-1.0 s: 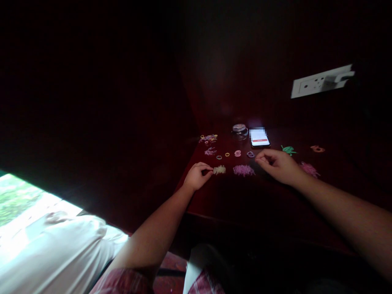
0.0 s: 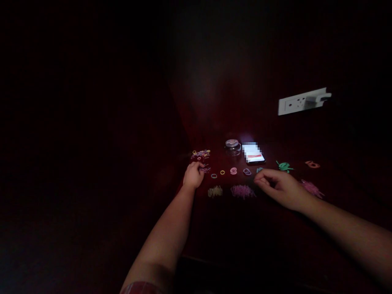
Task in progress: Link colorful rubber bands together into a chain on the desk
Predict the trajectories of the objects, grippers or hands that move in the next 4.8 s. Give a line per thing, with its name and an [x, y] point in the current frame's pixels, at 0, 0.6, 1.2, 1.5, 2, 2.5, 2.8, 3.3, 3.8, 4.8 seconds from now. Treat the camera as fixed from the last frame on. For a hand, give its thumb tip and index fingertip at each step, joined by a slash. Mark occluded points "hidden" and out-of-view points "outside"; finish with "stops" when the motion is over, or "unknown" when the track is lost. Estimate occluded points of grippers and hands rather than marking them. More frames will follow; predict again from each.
left hand: [201, 170]/[205, 168] [209, 170]/[209, 170] [201, 167]/[204, 166] [203, 167]/[204, 166] [198, 167]/[199, 165] [205, 167]/[207, 167] [204, 165]/[206, 164] [209, 165]/[209, 165] [206, 162]/[205, 164] [204, 166]/[202, 167]

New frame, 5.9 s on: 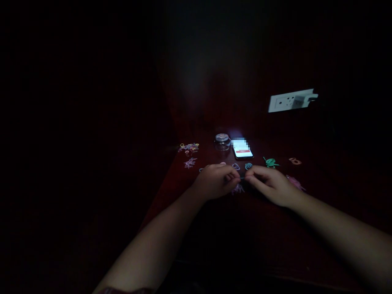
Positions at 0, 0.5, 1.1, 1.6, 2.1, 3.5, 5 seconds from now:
small blue rubber band: [243, 178] [240, 181] [242, 178] [241, 179] [242, 182] [257, 182] hidden
left hand: [237, 180]/[237, 180] [236, 181]/[236, 182] [234, 181]/[234, 183] [234, 182]/[235, 183] [240, 183]/[238, 184] [226, 178]/[226, 180] [190, 163]/[190, 162]
right hand: [245, 178]/[248, 184] [243, 182]/[243, 181] [248, 178]/[248, 177] [246, 179]/[247, 182] [243, 182]/[246, 185] [260, 179]/[257, 182] [249, 176]/[247, 175]

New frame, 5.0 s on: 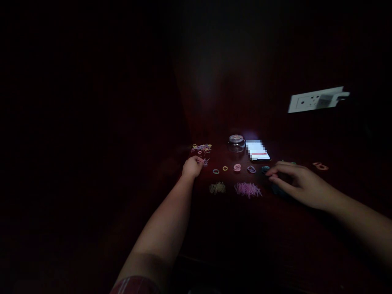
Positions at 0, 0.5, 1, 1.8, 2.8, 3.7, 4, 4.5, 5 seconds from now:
small blue rubber band: hidden hidden hidden hidden [201, 153] [209, 152] [252, 173] [259, 180] [259, 179]
left hand: [203, 163]/[203, 163] [202, 163]/[201, 162] [204, 162]/[203, 157] [204, 160]/[202, 158] [202, 156]/[202, 155] [209, 154]/[207, 154] [247, 174]/[250, 174] [255, 182]/[259, 182] [254, 180]/[256, 182]
right hand: [270, 179]/[267, 179] [270, 180]/[266, 180] [269, 179]/[266, 180] [268, 181]/[265, 181] [268, 181]/[265, 183] [268, 180]/[266, 182] [264, 180]/[259, 176] [263, 181]/[261, 182] [266, 183]/[266, 184]

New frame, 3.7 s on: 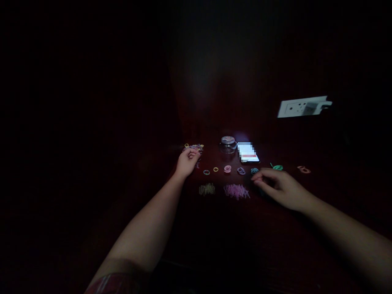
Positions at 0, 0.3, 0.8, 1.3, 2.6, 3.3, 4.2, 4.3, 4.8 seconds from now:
small blue rubber band: [200, 153] [240, 175] [246, 182] [246, 182] [247, 183] [246, 182] [248, 182] [248, 182] [248, 186]
left hand: [200, 155]/[198, 155] [235, 176]/[238, 176] [243, 184]/[246, 184] [241, 182]/[243, 184] [244, 185]/[244, 184] [242, 183]/[243, 183] [243, 182]/[243, 182] [243, 182]/[243, 182] [245, 184]/[244, 184]
right hand: [255, 183]/[253, 184] [251, 183]/[246, 179] [250, 183]/[248, 185] [253, 185]/[252, 186] stops

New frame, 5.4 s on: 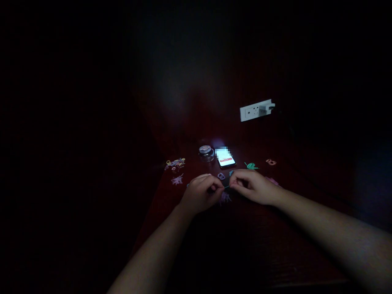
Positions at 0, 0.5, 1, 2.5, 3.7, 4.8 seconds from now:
small blue rubber band: [227, 187] [226, 187] [227, 187] [228, 189] [241, 184] hidden
left hand: [221, 189]/[221, 189] [217, 188]/[217, 189] [222, 190]/[220, 191] [223, 190]/[222, 190] [210, 183]/[210, 181] [180, 180]/[181, 179]
right hand: [230, 187]/[233, 190] [231, 188]/[233, 188] [229, 187]/[230, 189] [232, 187]/[233, 190] [246, 181]/[242, 184] [236, 177]/[234, 180]

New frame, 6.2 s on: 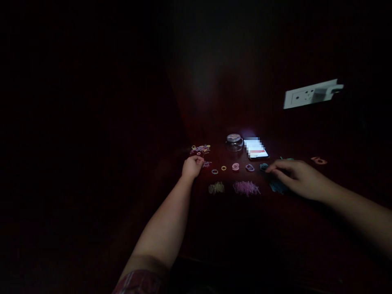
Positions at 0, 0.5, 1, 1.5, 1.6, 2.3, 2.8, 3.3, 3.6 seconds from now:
left hand: [204, 161]/[204, 161] [205, 161]/[204, 161] [204, 158]/[205, 158] [203, 157]/[206, 157] stops

